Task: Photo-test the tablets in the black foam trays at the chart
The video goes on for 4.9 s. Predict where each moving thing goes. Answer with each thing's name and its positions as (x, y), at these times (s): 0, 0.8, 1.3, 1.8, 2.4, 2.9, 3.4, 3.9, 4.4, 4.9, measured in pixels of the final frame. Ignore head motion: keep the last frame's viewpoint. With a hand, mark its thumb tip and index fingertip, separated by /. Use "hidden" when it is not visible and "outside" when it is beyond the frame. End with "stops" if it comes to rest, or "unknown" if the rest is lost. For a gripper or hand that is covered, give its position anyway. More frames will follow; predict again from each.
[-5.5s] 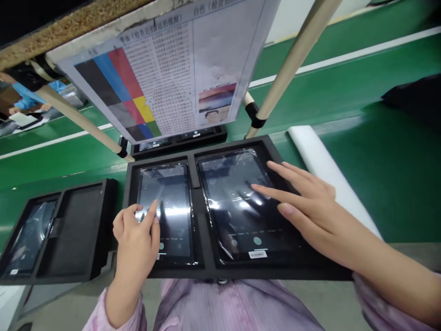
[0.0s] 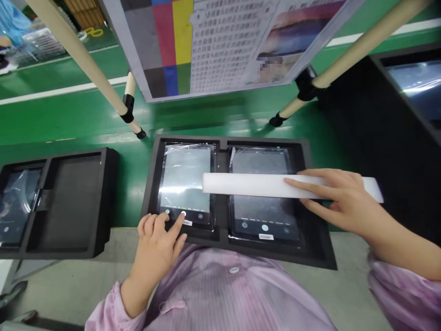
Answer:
white foam strip: (289, 187) (285, 186) (272, 169) (361, 146) (350, 189) stops
black foam tray: (222, 198) (222, 198) (212, 189) (213, 184) (224, 184) (232, 272) stops
tablet in plastic film: (186, 184) (186, 184) (178, 182) (178, 179) (180, 183) (176, 185) (202, 163) (224, 154) (224, 155) (212, 189)
tablet in plastic film: (263, 198) (263, 198) (249, 183) (248, 182) (262, 183) (352, 205) stops
left hand: (179, 231)/(182, 217) (224, 228)/(233, 212) (148, 215)/(149, 192) (188, 228)/(193, 214) (166, 218)/(149, 203) (156, 196)/(152, 186) (149, 230)/(144, 197) (214, 223)/(136, 193) (220, 224)/(137, 199) (149, 210)/(140, 183)
right hand: (303, 194)/(285, 183) (312, 197)/(292, 181) (289, 175)/(273, 165) (338, 200)/(364, 173) (281, 209)/(298, 171) (279, 199)/(278, 175) unknown

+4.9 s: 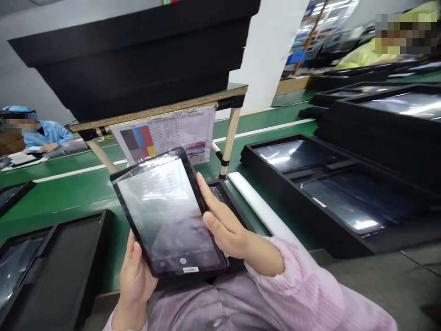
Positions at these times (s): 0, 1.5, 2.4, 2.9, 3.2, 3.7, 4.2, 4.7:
tablet in plastic film: (167, 216) (157, 231) stops
tablet in plastic film: (218, 195) (214, 226) (168, 199) (168, 198) (175, 222) (201, 221) (211, 221) (211, 221)
left hand: (135, 240)/(131, 224) (167, 245)/(166, 232) (174, 242)/(125, 232) (172, 246)/(127, 232) (134, 241)/(129, 225) (168, 233)/(159, 223) (189, 227)/(186, 217) (151, 238)/(153, 230)
right hand: (203, 211)/(197, 174) (222, 225)/(231, 202) (203, 203)/(181, 209) (203, 204)/(180, 205) (219, 214)/(197, 189) (231, 194)/(221, 171) (222, 216)/(214, 213) (223, 220)/(213, 211)

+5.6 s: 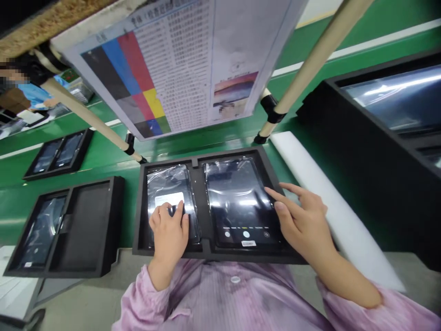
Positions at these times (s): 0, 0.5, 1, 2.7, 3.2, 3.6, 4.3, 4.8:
black foam tray: (68, 225) (68, 225) (27, 241) (67, 219) stops
tablet in plastic film: (41, 232) (41, 232) outside (47, 224) stops
black foam tray: hidden hidden (73, 239) (216, 213) (228, 218) stops
tablet in plastic film: hidden hidden (84, 225) (265, 203) (263, 208) stops
left hand: (182, 217)/(182, 203) (74, 268)/(60, 271) outside (150, 230)/(151, 222) (180, 204)/(177, 187) (197, 174)/(196, 167) (202, 178)/(204, 182) (260, 159)/(260, 162)

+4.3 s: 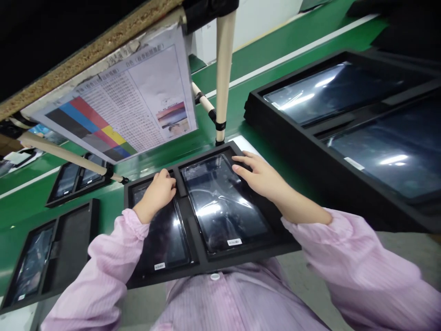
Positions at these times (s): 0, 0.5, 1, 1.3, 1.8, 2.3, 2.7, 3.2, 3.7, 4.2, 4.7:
left hand: (173, 187)/(175, 190) (210, 162)/(214, 165) (234, 160)/(235, 162) (231, 162)/(229, 158) (163, 192)/(167, 190) (171, 187)/(174, 191) (166, 182)/(168, 181) (162, 187)/(171, 186) (160, 188)/(173, 187) (163, 189)/(173, 187) (171, 187)/(174, 188)
right hand: (232, 166)/(231, 159) (250, 180)/(239, 171) (250, 179)/(240, 170) (246, 183)/(237, 173) (231, 182)/(226, 179) (239, 175)/(235, 175) (240, 175)/(235, 175) (242, 175)/(236, 176) (224, 172)/(226, 167) (225, 165)/(225, 163) (229, 164)/(228, 161)

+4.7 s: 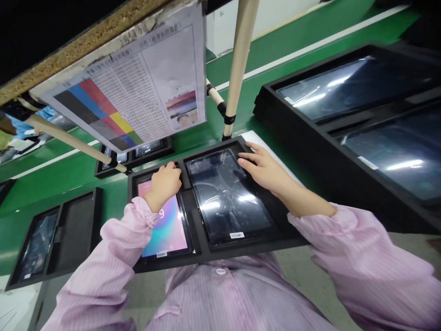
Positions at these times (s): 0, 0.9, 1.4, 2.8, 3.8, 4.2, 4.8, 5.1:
left hand: (176, 179)/(178, 180) (179, 165)/(182, 169) (164, 177)/(177, 178) (149, 187)/(154, 169) (151, 173)/(154, 164) (214, 162)/(227, 158) (230, 158)/(238, 157) (233, 157)/(238, 158)
right hand: (236, 159)/(234, 156) (246, 161)/(240, 159) unknown

